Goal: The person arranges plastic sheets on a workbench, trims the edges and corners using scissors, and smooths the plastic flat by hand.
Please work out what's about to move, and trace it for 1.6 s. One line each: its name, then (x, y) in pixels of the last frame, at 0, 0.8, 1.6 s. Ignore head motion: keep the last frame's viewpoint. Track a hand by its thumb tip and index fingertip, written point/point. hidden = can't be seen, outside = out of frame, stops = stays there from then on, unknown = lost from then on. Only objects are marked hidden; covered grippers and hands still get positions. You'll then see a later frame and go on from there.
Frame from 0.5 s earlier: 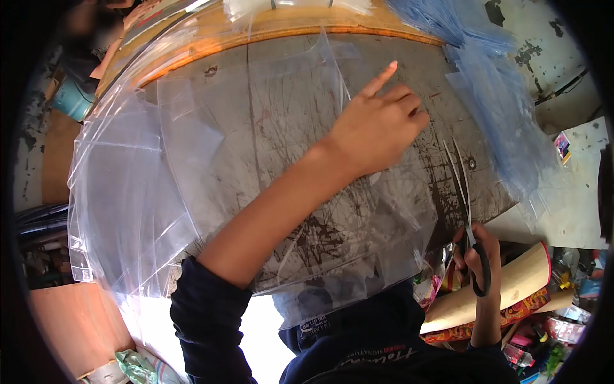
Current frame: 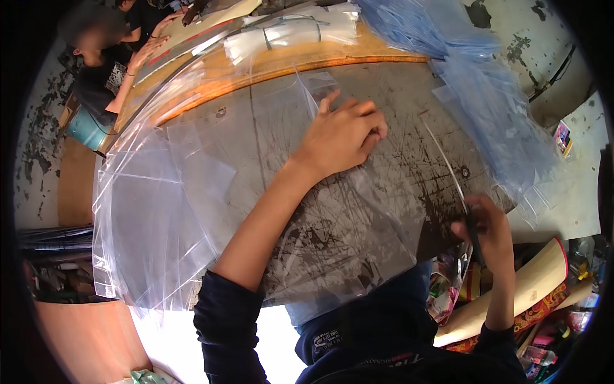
black-handled scissors: (465, 211) (405, 96) (401, 94)
clear plastic sheet: (312, 197) (303, 190) (298, 186)
left hand: (373, 140)/(376, 135) (396, 172)/(393, 168) (369, 119)/(373, 116)
right hand: (452, 227)/(464, 204) (394, 110)/(410, 90) (394, 114)/(409, 94)

